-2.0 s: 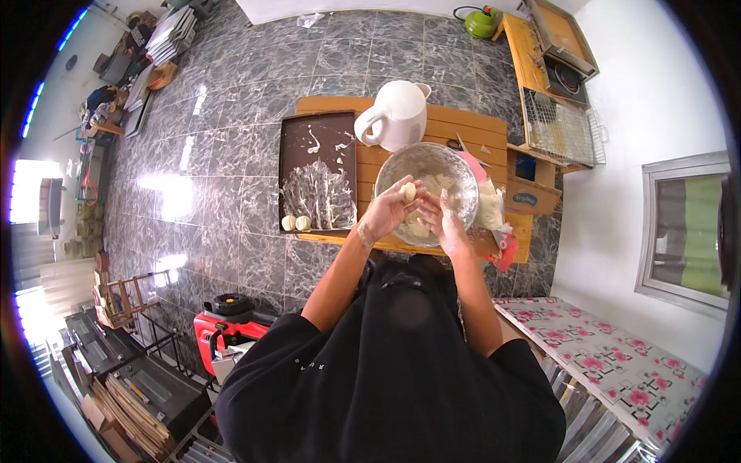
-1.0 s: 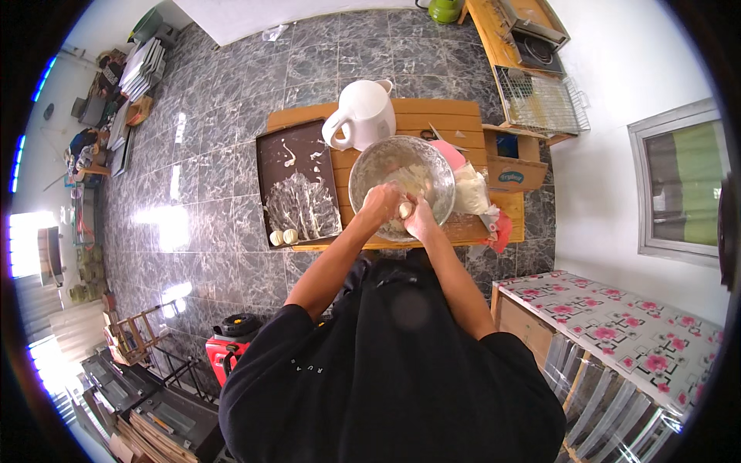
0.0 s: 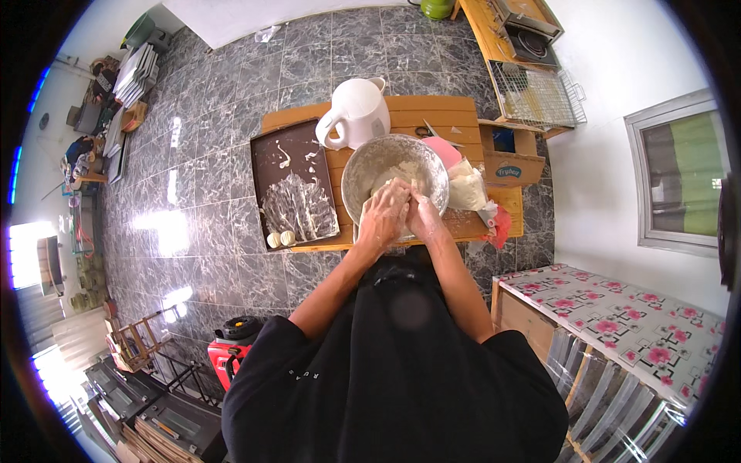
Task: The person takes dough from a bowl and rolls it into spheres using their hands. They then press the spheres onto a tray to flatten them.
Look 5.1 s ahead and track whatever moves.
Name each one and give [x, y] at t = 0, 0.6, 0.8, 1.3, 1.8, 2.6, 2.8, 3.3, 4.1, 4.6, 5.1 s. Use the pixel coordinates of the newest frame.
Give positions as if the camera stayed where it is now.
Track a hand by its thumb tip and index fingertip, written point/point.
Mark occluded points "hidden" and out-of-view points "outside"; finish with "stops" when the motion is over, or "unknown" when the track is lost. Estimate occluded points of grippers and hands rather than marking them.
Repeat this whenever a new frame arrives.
small dough ball: [397, 197] [388, 186] [394, 188] [392, 189] [386, 179] [417, 199] [423, 198] [406, 192] [387, 183] [408, 184] [409, 189]
left hand: [405, 208]/[406, 190] [390, 189]/[391, 182] [395, 193]/[396, 185] [384, 175]/[389, 174] [391, 182]/[386, 172] [416, 194]/[417, 195] [423, 193]/[423, 191] [395, 182]/[401, 194] [386, 176]/[391, 178] [388, 169]/[400, 168] [409, 185]/[410, 177]
right hand: [415, 183]/[394, 181] [411, 183]/[403, 176] [403, 188]/[399, 178] [405, 185]/[395, 182] [410, 174]/[396, 176] [426, 197]/[421, 196] [434, 196]/[429, 194] [419, 190]/[414, 186] [408, 189]/[402, 181] [410, 187]/[408, 178] [421, 185]/[415, 188]

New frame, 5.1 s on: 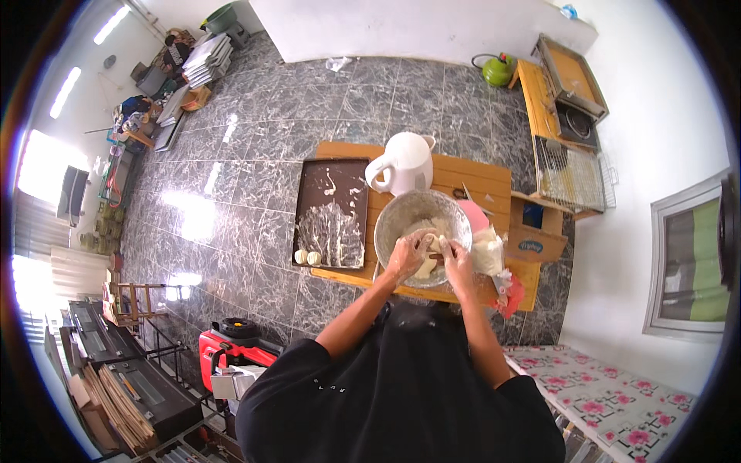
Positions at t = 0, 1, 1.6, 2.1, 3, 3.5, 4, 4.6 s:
left hand: [432, 239]/[434, 232] [438, 251]/[440, 233] [426, 242]/[432, 240] [435, 258]/[439, 234] [438, 248]/[437, 227] [423, 212]/[428, 224] [437, 260]/[445, 236] [429, 249]/[424, 251]
right hand: [442, 241]/[437, 244] [444, 235]/[435, 239] [432, 251]/[424, 239] [445, 239]/[428, 237] [443, 246]/[443, 245] [440, 242]/[451, 219] [447, 241]/[430, 244] [431, 249]/[424, 264]

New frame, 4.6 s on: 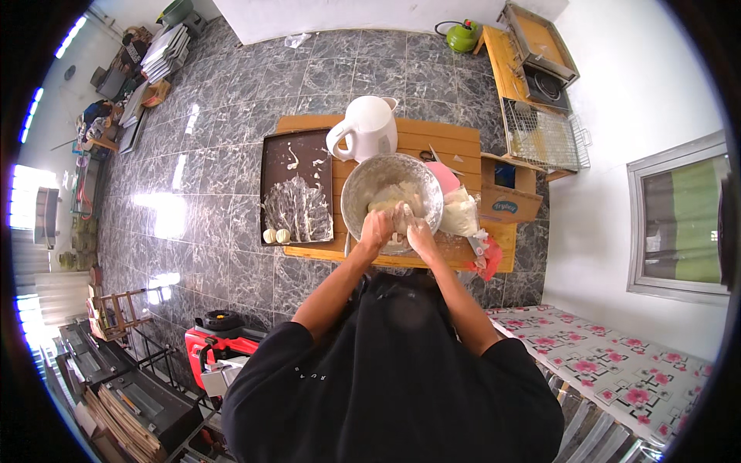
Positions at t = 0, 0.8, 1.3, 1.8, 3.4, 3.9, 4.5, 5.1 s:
left hand: [403, 213]/[399, 215] [394, 207]/[395, 198] [399, 206]/[401, 198] [401, 212]/[403, 206] [391, 204]/[393, 199] [393, 205]/[394, 203] [389, 204]/[394, 204] [399, 207]/[401, 200]
right hand: [406, 213]/[399, 229] [420, 206]/[418, 209] [417, 205]/[412, 206] [418, 214]/[417, 209] [411, 205]/[408, 203] [419, 208]/[413, 214] [408, 210]/[409, 205] [405, 208]/[387, 209]

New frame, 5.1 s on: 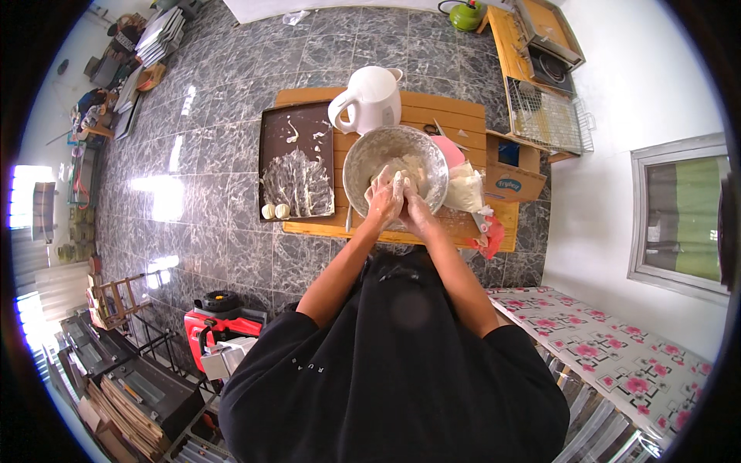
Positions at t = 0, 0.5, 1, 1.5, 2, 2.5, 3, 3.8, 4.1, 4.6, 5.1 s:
small dough ball: hidden hidden [398, 181] [395, 186] [384, 174] [395, 173] [377, 177] hidden hidden [392, 180] [395, 181]
left hand: [402, 180]/[404, 174] [401, 180]/[405, 177] [391, 177]/[393, 172] [400, 181]/[405, 180] [375, 160]/[387, 166] [385, 159]/[396, 162] [383, 169]/[384, 169] [384, 183]/[381, 172] [387, 173]/[378, 172] [393, 175]/[391, 174] [395, 183]/[391, 181]
right hand: [408, 181]/[390, 183] [411, 180]/[390, 187] [408, 181]/[400, 190] [421, 173]/[406, 168] [403, 182]/[391, 178] [396, 182]/[393, 186] [400, 185]/[399, 189] [398, 185]/[406, 179] [395, 200]/[402, 179] [399, 191]/[400, 185] [410, 189]/[412, 185]

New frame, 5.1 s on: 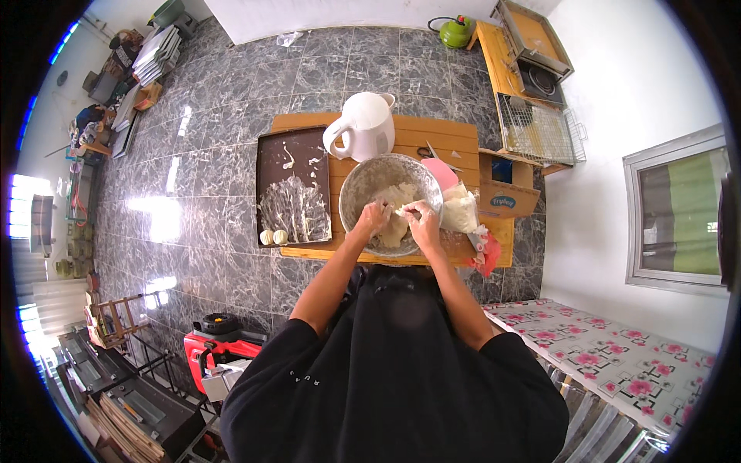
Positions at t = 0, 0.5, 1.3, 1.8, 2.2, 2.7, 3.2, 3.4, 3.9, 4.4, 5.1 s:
small dough ball: [390, 205] [394, 207] [394, 206] [402, 213] [405, 211] [399, 207] [398, 207] [401, 205] [397, 211] hidden hidden
left hand: [390, 207]/[386, 205] [386, 188]/[400, 193] [391, 197]/[396, 200] [399, 202]/[404, 202] [404, 217]/[408, 204] [397, 202]/[405, 195] [389, 200]/[386, 199] [395, 200]/[397, 193] [388, 198]/[391, 202] [425, 212]/[426, 202] [384, 168]/[395, 174]
right hand: [405, 213]/[407, 208] [401, 207]/[402, 189] [394, 222]/[401, 204] [412, 201]/[394, 204] [413, 202]/[398, 206] [409, 203]/[395, 204] [408, 206]/[393, 206] [411, 202]/[395, 206] [401, 207]/[395, 212] [423, 190]/[399, 181] [409, 181]/[391, 177]

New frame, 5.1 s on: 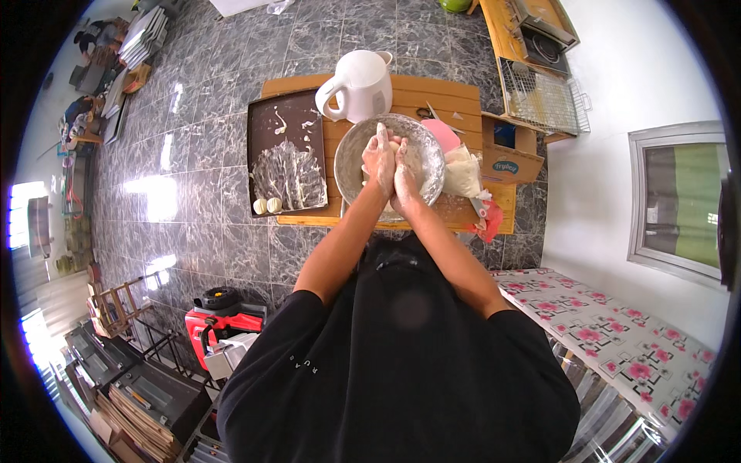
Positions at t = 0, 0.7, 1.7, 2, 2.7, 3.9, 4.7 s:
small dough ball: hidden hidden hidden [405, 171] hidden [386, 148] hidden
left hand: [384, 129]/[395, 135] [400, 151]/[407, 144] [379, 142]/[394, 151] [396, 138]/[417, 155] [404, 141]/[394, 128] [369, 123]/[385, 131] [413, 149]/[412, 134]
right hand: [411, 142]/[391, 138] [412, 137]/[406, 133] [404, 149]/[406, 130] [417, 151]/[393, 149] [430, 137]/[387, 132] [429, 140]/[396, 132] [410, 141]/[378, 134]

